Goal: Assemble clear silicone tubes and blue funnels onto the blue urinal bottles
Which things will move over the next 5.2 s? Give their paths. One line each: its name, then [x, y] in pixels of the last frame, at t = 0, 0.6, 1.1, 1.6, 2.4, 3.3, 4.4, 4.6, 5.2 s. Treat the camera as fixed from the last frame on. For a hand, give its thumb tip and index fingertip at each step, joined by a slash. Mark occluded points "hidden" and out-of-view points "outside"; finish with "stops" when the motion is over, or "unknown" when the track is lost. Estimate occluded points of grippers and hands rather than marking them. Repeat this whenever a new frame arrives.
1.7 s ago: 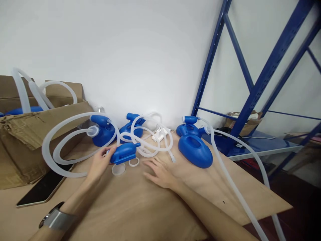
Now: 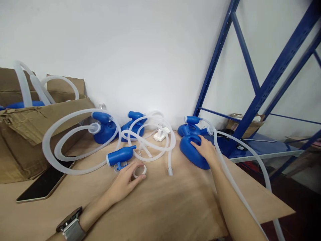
blue funnel with handle: [121, 156] [121, 156] [121, 156] [121, 156] [121, 156] [121, 156] [120, 155] [120, 155] [141, 164]
white plastic ring: [140, 171] [130, 156] [128, 160] [127, 164] [128, 165] [127, 162] [177, 129] stops
blue urinal bottle: [196, 151] [181, 181] [158, 181] [158, 180] [159, 180] [158, 178] [193, 153] stops
left hand: [145, 175]/[146, 167] [131, 158]/[134, 151] [129, 158]/[135, 154] [140, 173]/[141, 154] [138, 172]/[141, 155] [126, 134]/[151, 147] [120, 162]/[121, 146] [121, 155]/[117, 142] [138, 171]/[134, 158]
right hand: [193, 138]/[199, 134] [178, 161]/[170, 151] [158, 165]/[146, 160] [156, 166]/[145, 159] [157, 166]/[146, 159] [154, 166]/[145, 157] [190, 140]/[191, 136] [188, 138]/[188, 129] [149, 163]/[150, 149]

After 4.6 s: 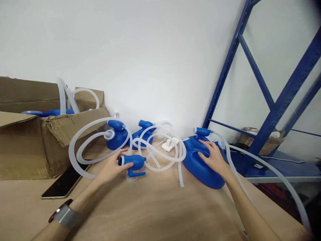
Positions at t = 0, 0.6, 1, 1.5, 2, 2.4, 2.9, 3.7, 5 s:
blue funnel with handle: [133, 162] [152, 173] [160, 170] [159, 171] [160, 170] [159, 173] [164, 167] [156, 178] [154, 172]
clear cap with strap: [132, 178] [133, 175] [134, 173] [144, 174] [146, 169] [147, 192] [145, 182] [145, 182] [143, 174]
left hand: [132, 162]/[129, 149] [149, 180]/[145, 166] [137, 180]/[137, 169] [146, 178]/[146, 170] [143, 172]/[144, 157] [146, 179]/[148, 159] [145, 187]/[151, 172] [146, 181]/[148, 165] [148, 173]/[145, 169]
right hand: [198, 150]/[198, 141] [160, 173]/[160, 159] [164, 168]/[163, 164] [165, 168]/[164, 160] [165, 168]/[163, 166] [164, 170]/[162, 167] [169, 164]/[166, 161] [162, 171]/[158, 170] [160, 166]/[155, 167]

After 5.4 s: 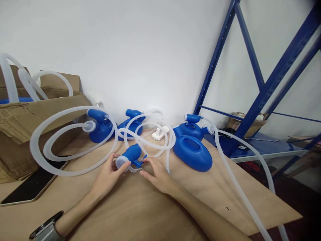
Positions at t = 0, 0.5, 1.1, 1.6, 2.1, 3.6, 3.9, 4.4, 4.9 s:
blue funnel with handle: [132, 154] [135, 160] [135, 162] [139, 162] [139, 163] [136, 159] [122, 157] [135, 183] [139, 185]
clear cap with strap: [122, 163] [124, 167] [125, 168] [128, 167] [128, 169] [125, 165] [103, 157] [116, 178] [120, 184]
left hand: [130, 160]/[122, 160] [132, 166]/[127, 164] [131, 165]/[128, 162] [135, 176]/[140, 166] [133, 177]/[135, 180] [126, 170]/[131, 167] [112, 153]/[111, 148] [129, 178]/[129, 161] [137, 199]/[133, 156]
right hand: [142, 172]/[141, 163] [140, 177]/[139, 174] [139, 180]/[136, 177] [139, 175]/[144, 178] [139, 175]/[146, 180] [145, 168]/[143, 161] [143, 167]/[142, 151] [134, 191]/[133, 169] [142, 195]/[137, 170]

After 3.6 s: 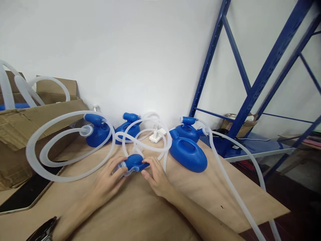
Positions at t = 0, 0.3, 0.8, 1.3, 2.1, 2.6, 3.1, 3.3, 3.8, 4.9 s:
blue funnel with handle: [133, 162] [120, 160] [132, 185] [136, 188] [131, 195] [136, 182] [112, 169] [113, 168] [119, 169] [124, 167]
clear cap with strap: [122, 168] [101, 161] [115, 181] [118, 187] [112, 194] [120, 189] [95, 172] hidden hidden [106, 172]
left hand: [124, 173]/[128, 170] [110, 157]/[109, 151] [127, 181]/[126, 164] [134, 201]/[131, 159] [117, 161]/[134, 164] [130, 169]/[132, 163] [109, 155]/[108, 161] [106, 156]/[105, 160] [119, 170]/[117, 163] [121, 171]/[121, 162]
right hand: [142, 170]/[140, 164] [140, 170]/[139, 154] [132, 193]/[130, 172] [140, 196]/[134, 173] [134, 201]/[127, 180] [137, 179]/[136, 167] [141, 173]/[140, 166] [150, 162]/[150, 163] [153, 166]/[155, 162] [151, 158]/[157, 156]

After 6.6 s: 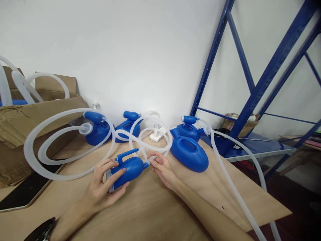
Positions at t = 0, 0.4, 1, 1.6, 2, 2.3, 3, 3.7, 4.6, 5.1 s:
blue funnel with handle: [128, 171] [127, 173] [129, 172] [128, 180] [128, 188] [129, 182] [130, 171] [128, 174] [130, 175] [130, 176]
clear cap with strap: [109, 181] [108, 180] [106, 182] [105, 183] [102, 200] [106, 194] [113, 181] [110, 186] [111, 176] [112, 176]
clear silicone tube: [150, 147] [150, 147] [149, 147] [149, 148] [149, 148] [149, 147] [152, 147] [156, 149] [158, 148] [158, 149]
left hand: [123, 176]/[125, 170] [124, 179]/[126, 170] [126, 180]/[130, 178] [124, 190]/[128, 196] [121, 193]/[125, 211] unknown
right hand: [150, 159]/[151, 155] [149, 161]/[151, 161] [146, 163]/[145, 163] [145, 170]/[144, 168] [145, 177]/[143, 174] [143, 173]/[140, 173] [149, 162]/[149, 157] [146, 175]/[145, 171] [147, 173]/[147, 172] [145, 179]/[150, 175]

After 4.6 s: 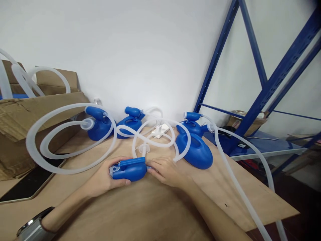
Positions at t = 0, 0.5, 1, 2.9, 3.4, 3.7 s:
blue funnel with handle: [130, 171] [131, 172] [132, 176] hidden [126, 163] [127, 163]
clear cap with strap: [111, 172] [112, 172] [112, 179] hidden [107, 169] [108, 169]
right hand: [148, 169]/[148, 169] [145, 176]/[151, 172] [146, 179]/[151, 174] [150, 161]/[149, 163] [149, 158]/[146, 161] [148, 160]/[146, 163]

